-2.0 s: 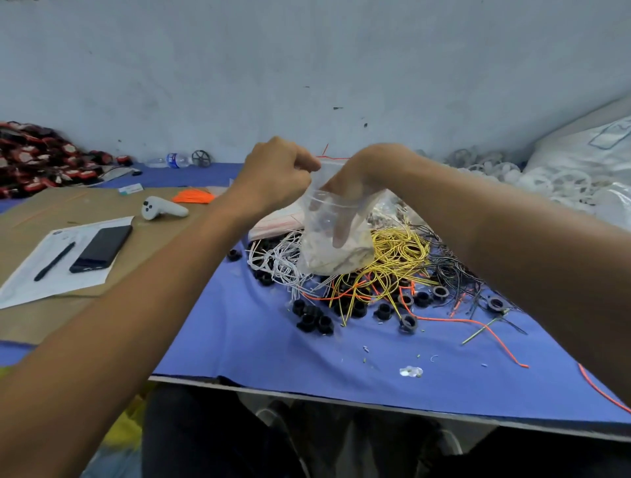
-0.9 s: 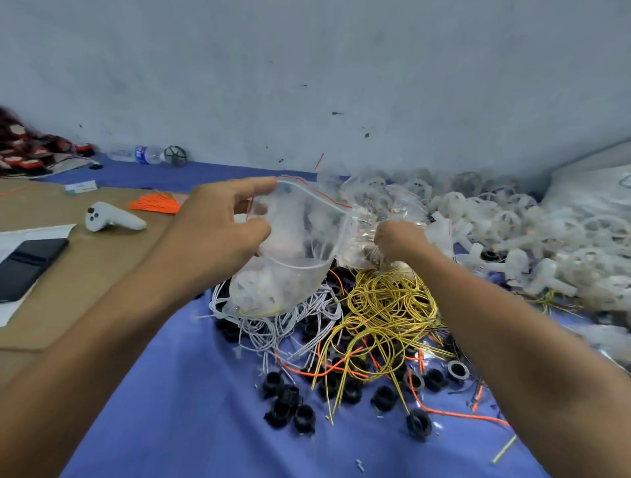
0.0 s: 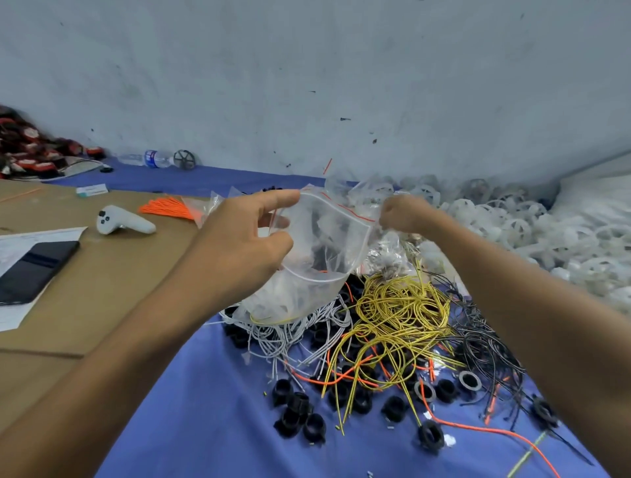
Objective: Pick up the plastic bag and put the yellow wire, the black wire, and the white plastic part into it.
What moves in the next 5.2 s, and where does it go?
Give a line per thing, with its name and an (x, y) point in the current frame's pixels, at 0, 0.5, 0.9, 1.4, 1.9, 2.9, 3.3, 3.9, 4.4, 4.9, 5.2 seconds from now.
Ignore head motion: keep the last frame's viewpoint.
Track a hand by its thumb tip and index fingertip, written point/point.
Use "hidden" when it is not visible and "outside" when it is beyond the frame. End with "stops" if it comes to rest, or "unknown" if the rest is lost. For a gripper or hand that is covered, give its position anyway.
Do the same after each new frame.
clear zip bag with red seal: (306, 256) (305, 265) (297, 266) (343, 283) (376, 309) (380, 312) (371, 311) (369, 318) (369, 314) (338, 296) (360, 320)
small clear packet of metal parts: (380, 225) (408, 140) (293, 297) hidden hidden hidden hidden hidden hidden hidden hidden
left hand: (280, 237)/(302, 191) (298, 251)/(307, 199) (282, 273)/(289, 200) (279, 251)/(279, 271) (328, 257)/(337, 246) (338, 241)/(339, 243) (342, 243)/(341, 243) (353, 253)/(351, 249) (343, 251)/(340, 246) (286, 248)/(282, 248) (353, 255)/(350, 247)
right hand: (387, 219)/(386, 224) (415, 146)/(400, 143) (350, 234)/(328, 220) (394, 211)/(389, 231) (447, 218)/(460, 275) (349, 241)/(358, 242) (357, 245)/(367, 247) (369, 249)/(377, 252) (426, 255)/(434, 255) (516, 263)/(545, 282) (413, 283)/(412, 282)

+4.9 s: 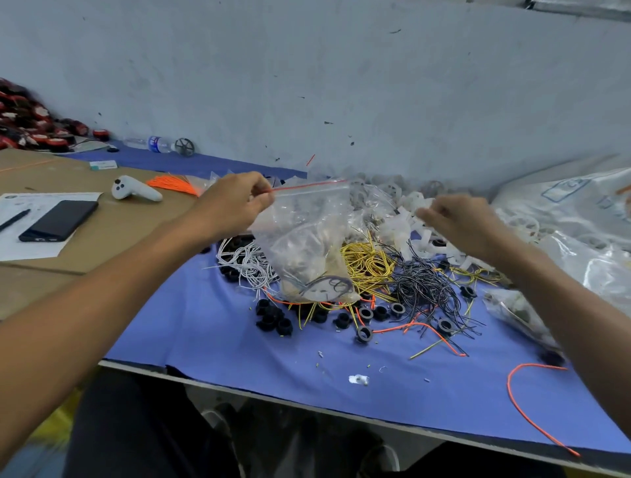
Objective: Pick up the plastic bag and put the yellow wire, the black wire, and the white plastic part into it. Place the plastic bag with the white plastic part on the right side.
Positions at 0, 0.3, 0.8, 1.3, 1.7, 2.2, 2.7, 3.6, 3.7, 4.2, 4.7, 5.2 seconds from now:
clear zip bag with red seal: (308, 241) (321, 254) (337, 245) (536, 239) (535, 293) stops
clear zip bag with red seal: hidden hidden hidden (257, 199) (257, 199) (257, 199) (254, 200) (244, 201) (241, 197) (228, 231) (242, 252) (260, 266)
left hand: (272, 194)/(270, 195) (315, 198)/(314, 195) (302, 186)/(297, 188) (256, 214)/(251, 216) (249, 235)/(246, 238) (232, 225)/(237, 224) (244, 212)/(246, 215) (249, 217)/(245, 225) (254, 220)/(249, 225) (259, 226)/(268, 228) (269, 263)/(269, 262) (281, 273)/(306, 248)
right hand: (416, 211)/(435, 226) (350, 214)/(350, 216) (378, 196)/(374, 204) (591, 169)/(591, 172) (601, 267)/(614, 257) (400, 309)/(404, 307) (396, 304)/(403, 307) (396, 305)/(402, 308) (397, 306)/(403, 309) (395, 323)/(403, 312) (395, 319)/(402, 312) (390, 302)/(390, 294)

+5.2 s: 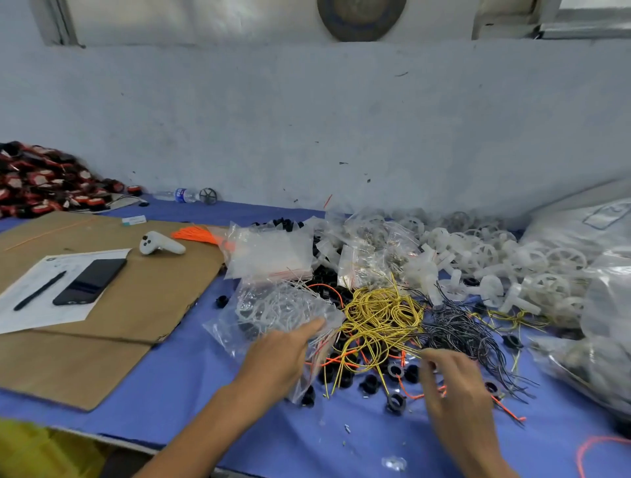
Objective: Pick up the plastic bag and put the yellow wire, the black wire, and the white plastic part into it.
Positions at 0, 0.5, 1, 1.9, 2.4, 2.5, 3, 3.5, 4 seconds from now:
clear zip bag with red seal: (276, 330) (304, 329) (307, 335) (295, 295) (298, 305) (298, 305) (297, 307) (286, 307) (292, 304)
coiled yellow wire: hidden hidden hidden hidden (393, 322) (392, 321) (436, 272) (332, 352) (331, 350)
left hand: (299, 335)/(325, 306) (325, 361)/(353, 318) (344, 360)/(367, 336) (315, 321)/(338, 305) (324, 321)/(315, 309) (319, 325)/(311, 314) (311, 334)/(304, 327) (310, 324)/(307, 322) (310, 325)/(311, 315)
right hand: (422, 366)/(420, 355) (338, 362)/(352, 365) (355, 365)/(344, 364) (314, 340)/(306, 332) (392, 315)/(408, 328) (392, 319)/(408, 331) (447, 276)/(442, 277) (335, 359)/(335, 359) (336, 357)/(336, 367)

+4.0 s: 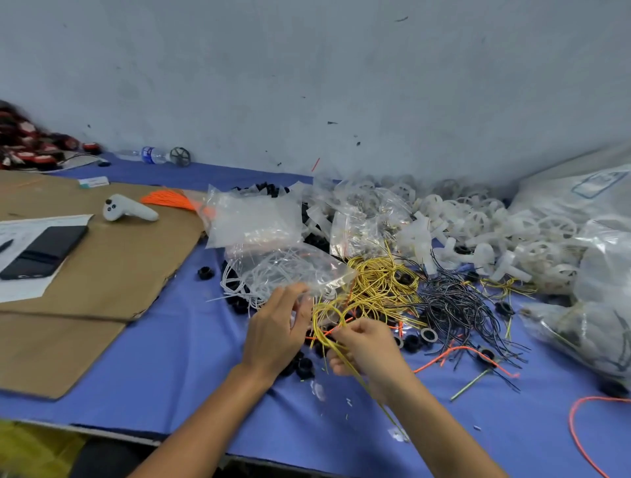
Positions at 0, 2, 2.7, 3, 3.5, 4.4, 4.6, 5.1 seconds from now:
clear zip bag with red seal: (289, 276) hidden (299, 271) (300, 266) (297, 269) (304, 277) stops
coiled yellow wire: (330, 323) hidden (277, 270) (278, 269) (276, 273) stops
coiled white wire: hidden (235, 269) (350, 294) (328, 293) (305, 268) (311, 271) hidden hidden
coiled black wire: hidden hidden hidden hidden hidden (460, 311) (493, 274) (536, 209)
orange wire: (458, 348) (458, 348) (458, 348) (458, 348) (458, 348) (466, 349) (469, 310) (515, 282)
right hand: (336, 330)/(337, 341) (226, 292)/(226, 294) (375, 291)/(377, 284) (341, 307)/(331, 299) (321, 302)/(310, 305) (464, 320)/(479, 331) (492, 273)/(487, 276) (524, 219)/(531, 212)

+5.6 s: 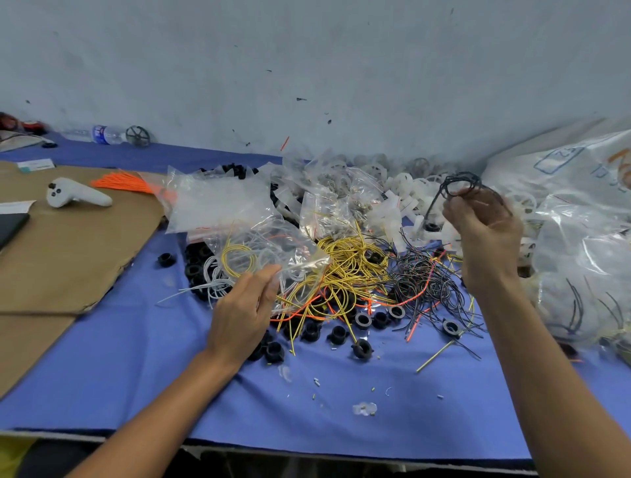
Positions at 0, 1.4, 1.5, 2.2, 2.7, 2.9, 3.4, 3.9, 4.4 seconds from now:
coiled yellow wire: (238, 259) (225, 256) (225, 256) (225, 252) (229, 250) (230, 250) (232, 249) (232, 249) (226, 254)
coiled black wire: (459, 189) (259, 250) (259, 250) (255, 256) (255, 257) (253, 258) (255, 257) (252, 257) hidden
white plastic wheel: hidden (443, 232) (443, 232) (443, 232) (424, 229) (420, 231) (418, 232) (438, 221) (389, 247)
left hand: (275, 281)/(279, 266) (271, 278)/(275, 253) (271, 278)/(274, 253) (271, 277)/(274, 252) (267, 278)/(272, 254) (266, 279)/(269, 254) (267, 279)/(270, 254) (268, 278)/(272, 254) (271, 281)/(272, 265)
right hand: (452, 202)/(455, 196) (364, 317)/(369, 327) (362, 324)/(367, 329) (321, 284)/(312, 281) (429, 228)/(433, 218) (423, 225)/(433, 228) (427, 228)/(434, 230) (444, 213)/(448, 218) (406, 235)/(399, 243)

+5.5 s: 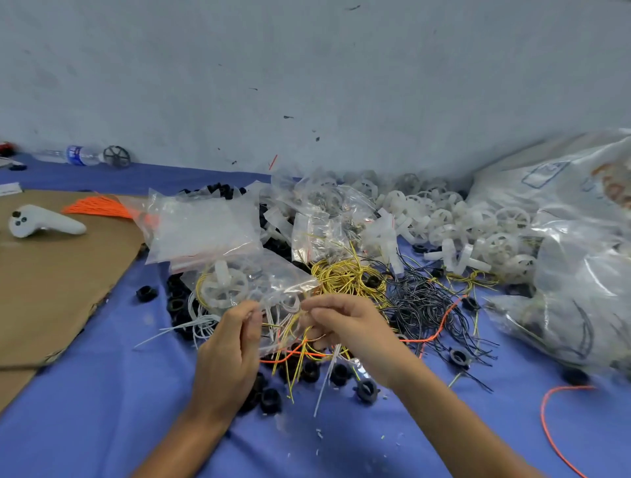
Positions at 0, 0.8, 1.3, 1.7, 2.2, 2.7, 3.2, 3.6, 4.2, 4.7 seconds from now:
clear zip bag with red seal: (251, 289) (254, 293) (251, 295) (245, 290) (242, 290) (242, 290) (243, 293) (241, 292) (228, 283) (236, 296)
white plastic wheel: (225, 284) (236, 280) (222, 291) (220, 288) (211, 282) (208, 276) (207, 278) (200, 285) (185, 279) (190, 281)
white plastic wheel: (449, 256) (443, 228) (297, 348) (265, 294) (256, 282) (247, 272) (249, 277) (244, 283) (235, 281) (228, 279)
small clear packet of metal parts: (320, 239) (320, 239) (320, 239) (320, 239) (320, 239) (318, 240) (353, 220) (320, 351) (245, 280) (231, 293)
left hand: (258, 317)/(255, 302) (255, 318)/(253, 303) (260, 317)/(262, 306) (253, 314)/(258, 300) (249, 314)/(251, 298) (248, 312)/(251, 298) (251, 314)/(253, 299) (253, 316)/(252, 300) (245, 316)/(252, 301) (280, 329)/(269, 308)
right hand: (316, 313)/(302, 308) (451, 239)/(446, 232) (329, 359)/(305, 341) (272, 312)/(264, 328) (273, 330)/(256, 327) (326, 255)/(335, 259) (384, 199)/(377, 183) (358, 337)/(331, 308) (254, 296)/(242, 299) (301, 297)/(296, 290)

